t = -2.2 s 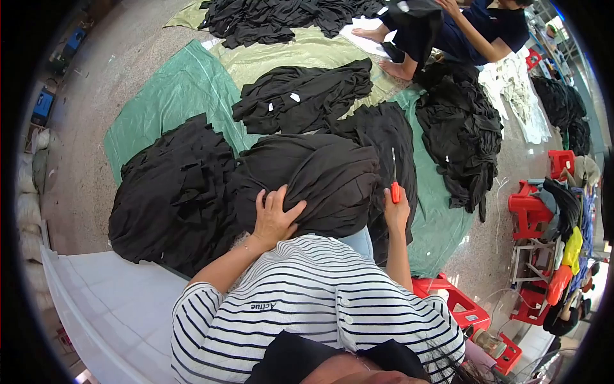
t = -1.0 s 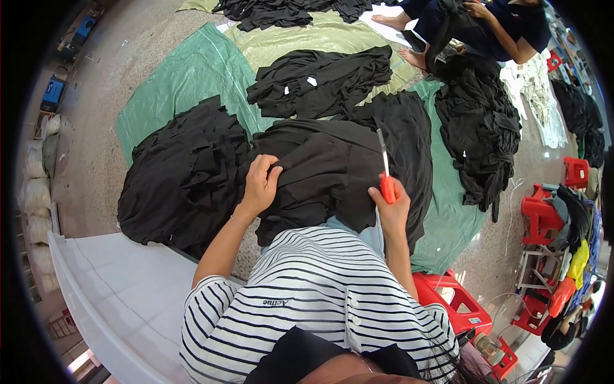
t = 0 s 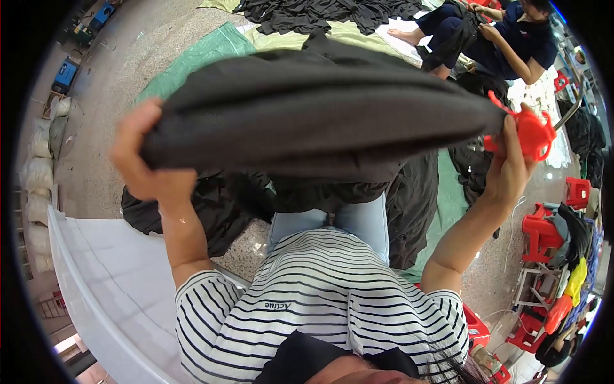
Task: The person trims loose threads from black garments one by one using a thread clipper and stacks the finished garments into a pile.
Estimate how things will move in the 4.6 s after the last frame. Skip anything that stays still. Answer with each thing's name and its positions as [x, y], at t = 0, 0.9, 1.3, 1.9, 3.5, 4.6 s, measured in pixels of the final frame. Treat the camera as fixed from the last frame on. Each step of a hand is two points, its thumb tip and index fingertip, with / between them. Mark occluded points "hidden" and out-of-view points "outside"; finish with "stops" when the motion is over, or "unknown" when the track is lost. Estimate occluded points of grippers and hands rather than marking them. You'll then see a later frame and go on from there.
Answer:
orange-handled thread clipper: [533, 132] [382, 222] [380, 218] [395, 231] [388, 191] hidden
black garment: [321, 115] [329, 187] [326, 188] [330, 186] [330, 191] [331, 184]
left hand: [184, 114]/[144, 110] [356, 158]/[354, 154] [352, 157]/[352, 156] [374, 170]/[370, 168] [350, 151]/[350, 146] [351, 136]/[351, 129]
right hand: [509, 117]/[521, 106] [374, 225]/[385, 224] [371, 221]/[383, 224] [386, 232]/[397, 239] [377, 194]/[391, 199] unknown

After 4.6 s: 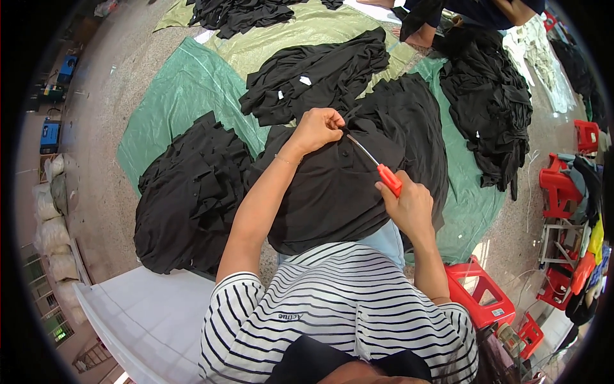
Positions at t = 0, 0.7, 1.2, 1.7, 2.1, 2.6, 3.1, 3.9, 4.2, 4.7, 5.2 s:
orange-handled thread clipper: hidden [457, 197] [458, 205] [476, 205] [494, 239] [467, 216] [439, 200] [428, 202] [424, 200] [397, 231] [411, 217]
black garment: [331, 187] [331, 198] [342, 179] [151, 114] [394, 109] [427, 171] stops
black garment: hidden hidden hidden [378, 225] [378, 225] [330, 176] [332, 176] [317, 181] [313, 182] [327, 195] [328, 192]
left hand: [340, 135]/[339, 127] [392, 154]/[392, 145] [328, 150]/[328, 130] [88, 53]/[78, 44] [461, 184]/[471, 172] [327, 149]/[308, 126] [308, 183]/[301, 150] [287, 248]/[277, 227] [367, 172]/[364, 156] [372, 150]/[358, 152] [370, 148]/[374, 158]

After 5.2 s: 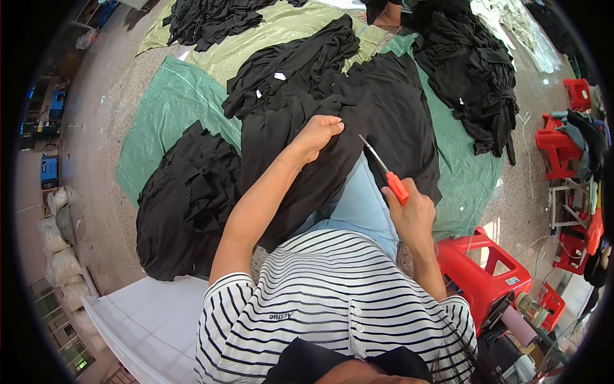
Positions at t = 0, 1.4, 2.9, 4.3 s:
orange-handled thread clipper: [395, 185] [397, 205] [389, 190] [436, 180]
black garment: [302, 168] [296, 163] [298, 166] [291, 146]
left hand: [343, 124]/[349, 132] [338, 172]/[344, 163] [340, 139]/[342, 133] [247, 117]/[246, 110]
right hand: [385, 190]/[400, 190] [386, 207]/[398, 204] [379, 194]/[393, 197] [426, 176]/[433, 180]

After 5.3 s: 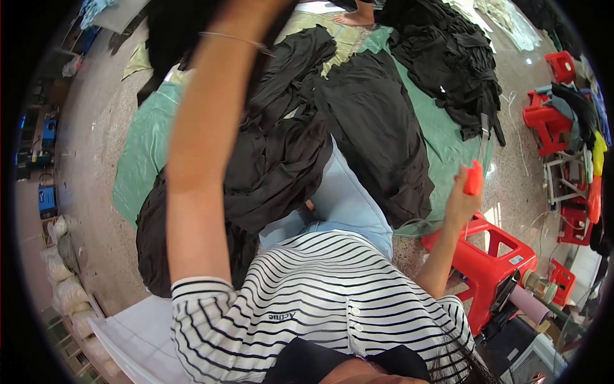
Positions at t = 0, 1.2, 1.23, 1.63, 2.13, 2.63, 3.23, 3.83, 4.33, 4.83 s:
orange-handled thread clipper: [474, 178] [371, 135] [368, 132] [347, 104] [345, 130] [379, 149] [403, 154] [397, 177] [381, 189] [394, 180]
black garment: [182, 38] [381, 123] stops
black garment: [278, 171] [282, 172] [283, 170] [251, 171] [263, 183] [183, 223] [269, 177] [293, 168] [284, 160] [289, 159]
left hand: outside [273, 130]/[261, 126] [277, 132]/[269, 130] [268, 123]/[264, 123] [291, 171]/[253, 157] [100, 275]/[99, 273] [352, 64]/[358, 49] [309, 177]/[303, 173] [332, 167]/[336, 150] [350, 178]/[352, 154]
right hand: [465, 170]/[472, 169] [360, 140]/[368, 128] [358, 136]/[367, 122] [335, 107]/[343, 101] [332, 140]/[343, 121] [367, 154]/[377, 139] [390, 154]/[403, 141] [387, 183]/[397, 166] [374, 195]/[390, 194] [385, 185]/[398, 186]

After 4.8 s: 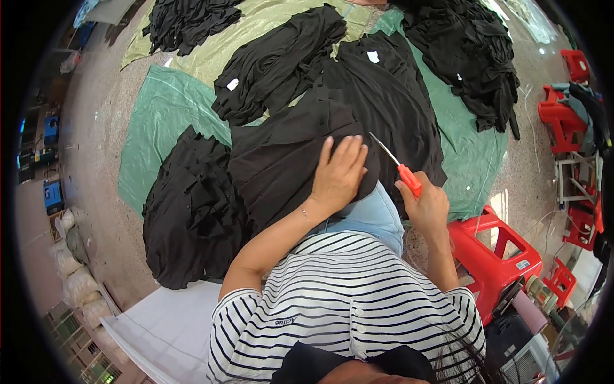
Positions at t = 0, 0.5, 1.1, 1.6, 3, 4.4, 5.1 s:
orange-handled thread clipper: [408, 178] [401, 179] [403, 179] [411, 177] [391, 173] [381, 164] [385, 145]
black garment: [297, 158] [291, 153] [290, 153] [294, 156] [317, 167] [315, 170] [320, 171]
left hand: [362, 172]/[365, 148] [364, 175]/[358, 148] [364, 177]/[358, 149] [350, 127]/[346, 121] [321, 122]/[324, 114] [322, 119]/[321, 116] [314, 108]/[314, 104]
right hand: [399, 183]/[412, 183] [393, 184]/[405, 183] [395, 183]/[405, 183] [402, 179]/[413, 179] [382, 178]/[396, 175] [371, 171]/[387, 171] [374, 151]/[390, 151]

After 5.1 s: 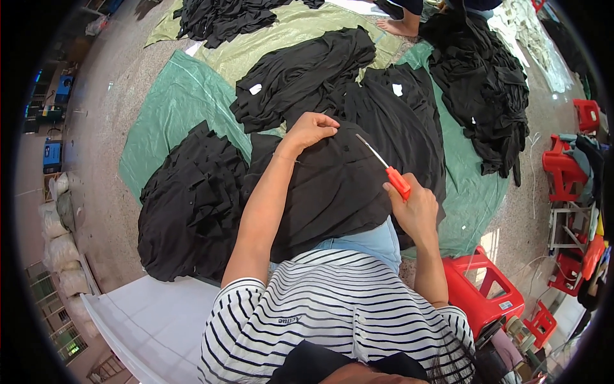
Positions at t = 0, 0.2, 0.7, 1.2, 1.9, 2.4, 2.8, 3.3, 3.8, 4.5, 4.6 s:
orange-handled thread clipper: [397, 180] [394, 171] [387, 166] [435, 177] [459, 207] [497, 236] [508, 256] [380, 207] [387, 187] hidden hidden
black garment: [326, 192] [327, 192] [327, 194] [326, 184] [309, 173] outside [401, 130] stops
left hand: [334, 132]/[334, 127] [338, 136]/[339, 132] [337, 132]/[335, 129] [338, 119]/[319, 131] [336, 152]/[335, 134] outside [389, 250]/[412, 246] outside outside [339, 59]/[319, 31] [344, 61]/[324, 36]
right hand: [387, 185]/[401, 187] [386, 178]/[403, 179] [381, 174]/[399, 176] [423, 176]/[432, 176] [451, 202]/[457, 205] [493, 226]/[494, 229] [504, 242]/[506, 242] [377, 213]/[384, 197] [388, 188]/[395, 166] [435, 212]/[440, 206] [435, 207]/[440, 202]

